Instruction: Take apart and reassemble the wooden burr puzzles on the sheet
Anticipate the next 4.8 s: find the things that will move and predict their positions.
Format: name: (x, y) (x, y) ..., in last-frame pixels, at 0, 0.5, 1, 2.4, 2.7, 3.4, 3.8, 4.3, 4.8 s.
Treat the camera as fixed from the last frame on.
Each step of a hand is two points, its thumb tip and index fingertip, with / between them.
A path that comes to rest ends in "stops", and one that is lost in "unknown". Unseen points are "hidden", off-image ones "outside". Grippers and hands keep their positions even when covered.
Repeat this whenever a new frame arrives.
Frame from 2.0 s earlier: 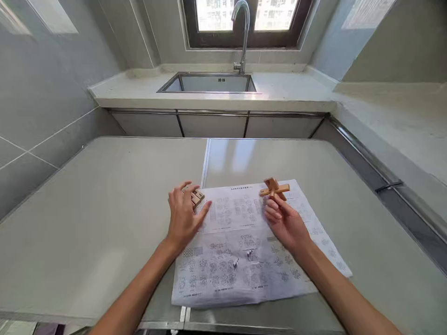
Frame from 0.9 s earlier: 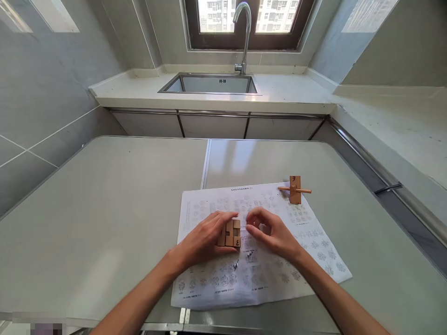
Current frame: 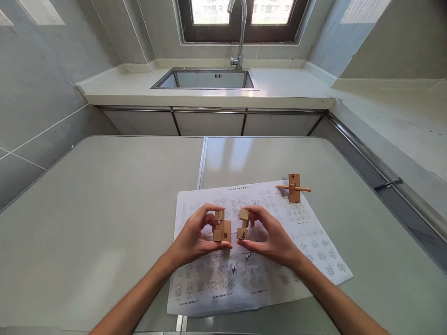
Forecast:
pair of notched wooden burr blocks: (222, 228) (222, 243) (219, 269) (209, 254) (229, 233) (210, 207) (215, 208) (220, 222) (221, 233)
single notched wooden burr block: (243, 224) (239, 236) (228, 257) (218, 259) (222, 231) (226, 241) (234, 226) (233, 224) (227, 227)
left hand: (233, 248)/(223, 212) (231, 275)/(233, 237) (224, 312)/(230, 272) (216, 278)/(230, 263) (219, 225)/(237, 238) (210, 207)/(219, 210) (215, 209)/(224, 212) (218, 211)/(222, 216) (218, 212)/(223, 223)
right hand: (240, 240)/(242, 211) (238, 254)/(233, 222) (236, 281)/(215, 251) (225, 267)/(202, 249) (222, 238)/(213, 214) (226, 243)/(224, 209) (231, 239)/(231, 213) (233, 232)/(231, 212) (236, 234)/(222, 227)

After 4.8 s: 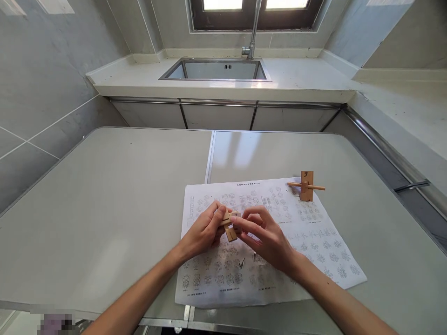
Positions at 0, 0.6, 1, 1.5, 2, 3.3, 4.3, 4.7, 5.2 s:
pair of notched wooden burr blocks: (229, 227) (226, 227) (231, 220) (227, 211) (234, 220) (235, 222) (240, 221) (276, 188) (283, 187)
single notched wooden burr block: (236, 221) (234, 222) (237, 218) (234, 208) (240, 221) (241, 225) (245, 221) (279, 189) (285, 187)
left hand: (227, 206)/(230, 218) (223, 201)/(231, 221) (245, 234)/(236, 216) (239, 227)/(229, 199) (238, 233)/(239, 206) (238, 236)/(243, 210) (243, 243)/(243, 202) (231, 213)/(229, 202) (215, 203)/(216, 206)
right hand: (244, 229)/(231, 221) (241, 232)/(226, 225) (242, 228)/(236, 214) (247, 219)/(243, 195) (248, 221)/(237, 208) (245, 228)/(233, 226) (250, 213)/(255, 240) (277, 188)/(277, 195) (249, 209)/(253, 217)

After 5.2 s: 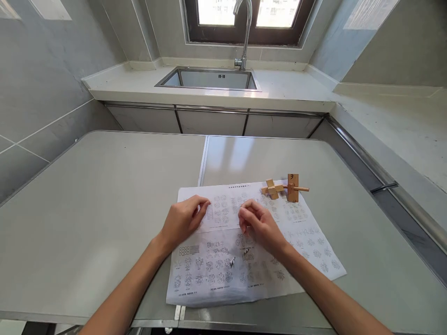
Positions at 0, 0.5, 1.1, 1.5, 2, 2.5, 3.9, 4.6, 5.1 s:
left hand: (207, 205)/(208, 208) (200, 201)/(198, 208) (201, 204)/(198, 209) (195, 204)/(193, 209) (190, 196)/(188, 189) (194, 185)/(192, 174) (202, 179)/(198, 168) (194, 200)/(191, 181) (193, 199)/(190, 182)
right hand: (239, 209)/(243, 218) (228, 222)/(232, 230) (228, 224)/(231, 234) (263, 265)/(262, 273) (269, 269)/(267, 275) (266, 262)/(265, 270) (262, 250)/(257, 261) (293, 222)/(289, 219) (309, 198)/(306, 196)

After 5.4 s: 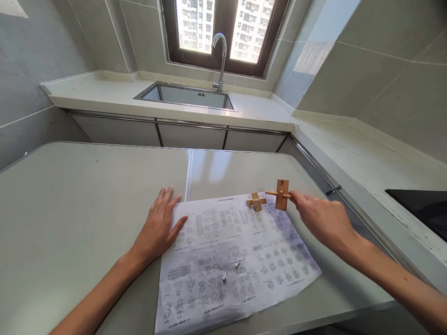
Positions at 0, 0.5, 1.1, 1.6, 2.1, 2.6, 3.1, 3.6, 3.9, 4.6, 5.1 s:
flat wooden slat with cross-shaped slot, marked 3: (282, 195) (218, 245) (216, 262) (212, 258) (210, 257) (208, 251) (216, 224) (207, 220) stops
flat wooden slat with oblong slot, marked 2: (277, 194) (212, 245) (210, 261) (207, 261) (207, 262) (203, 258) (190, 230) (191, 224) (196, 228) (196, 233) (208, 227)
flat wooden slat with side notch: hidden (216, 241) (215, 258) (211, 256) (209, 259) (200, 259) (191, 227) (190, 222) (195, 225) (192, 222) (197, 226)
left hand: (187, 217)/(183, 196) (219, 290)/(207, 228) (218, 289)/(217, 241) (212, 282)/(212, 236) (213, 276)/(212, 240) (209, 268)/(208, 242) (199, 239)/(192, 218) (198, 235)/(193, 223) (201, 243)/(199, 228) (198, 235)/(195, 219) (193, 227)/(201, 222)
right hand: (302, 203)/(296, 201) (253, 256)/(236, 256) (248, 267)/(239, 273) (248, 269)/(235, 273) (231, 269)/(221, 262) (204, 277)/(215, 223) (215, 239)/(216, 206) (207, 230)/(202, 215) (207, 228)/(203, 226) (207, 231)/(205, 231) (219, 218)/(216, 223)

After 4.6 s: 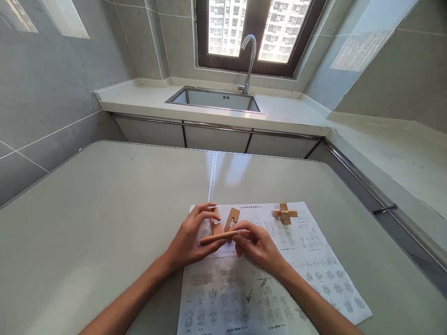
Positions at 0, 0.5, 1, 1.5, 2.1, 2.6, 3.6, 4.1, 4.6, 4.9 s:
flat wooden slat with oblong slot, marked 2: (221, 236) (234, 232) (232, 241) (230, 248) (230, 250) (229, 248) (242, 237) (263, 251) (256, 239) (269, 226)
flat wooden slat with side notch: (217, 224) (221, 229) (222, 234) (223, 237) (223, 238) (222, 237) (222, 234) (241, 244) (238, 238) (218, 215)
left hand: (223, 239)/(221, 222) (217, 230)/(226, 226) (219, 234)/(226, 229) (219, 233)/(225, 231) (217, 233)/(225, 231) (218, 233)/(223, 230) (214, 229)/(217, 227) (222, 230)/(223, 236) (221, 227)/(221, 237) (206, 211)/(208, 217)
right hand: (233, 237)/(230, 235) (247, 224)/(242, 229) (247, 233)/(246, 235) (250, 242)/(248, 242) (250, 244)/(247, 243) (249, 243)/(246, 242) (249, 227)/(244, 227) (249, 233)/(234, 227) (248, 228)/(233, 220) (261, 214)/(250, 214)

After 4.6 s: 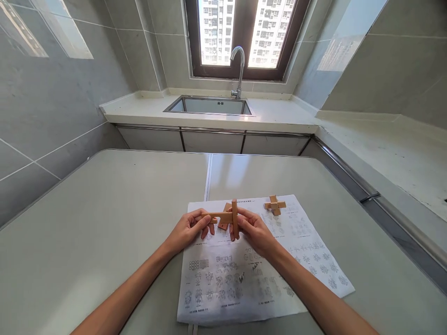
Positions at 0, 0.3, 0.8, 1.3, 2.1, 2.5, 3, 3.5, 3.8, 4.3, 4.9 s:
flat wooden slat with cross-shaped slot, marked 3: (226, 217) (226, 217) (226, 217) (226, 217) (211, 211) (192, 205) (191, 207) (187, 205) stops
flat wooden slat with oblong slot, marked 2: (235, 219) (247, 209) (243, 213) (239, 218) (218, 211) (199, 204) stops
flat wooden slat with side notch: (219, 218) (204, 202) (214, 212) (228, 211) (212, 216) (190, 209) (187, 210) (178, 205) stops
pair of notched wooden burr blocks: (275, 205) (275, 205) (275, 205) (275, 205) (275, 205) (275, 205) (275, 203) (251, 205) (227, 247) (219, 232) (219, 227)
single notched wooden burr block: (276, 205) (276, 205) (276, 205) (276, 205) (276, 205) (276, 205) (276, 205) (253, 205) (232, 245) (224, 230) (222, 225)
left hand: (212, 217)/(214, 227) (199, 204)/(202, 211) (212, 214)/(210, 208) (223, 215)/(211, 224) (221, 219)/(217, 200) (203, 213)/(199, 195) (203, 213)/(199, 195) (211, 216)/(209, 199) (219, 277)/(243, 238) (220, 247)/(225, 228) (226, 242)/(221, 221)
right hand: (236, 217)/(224, 212) (247, 205)/(240, 206) (245, 216)/(242, 203) (239, 213)/(236, 205) (237, 216)/(233, 211) (253, 199)/(248, 206) (277, 195)/(274, 209) (246, 209)/(256, 229) (232, 266)/(247, 286) (227, 239)/(227, 257) (225, 231)/(227, 239)

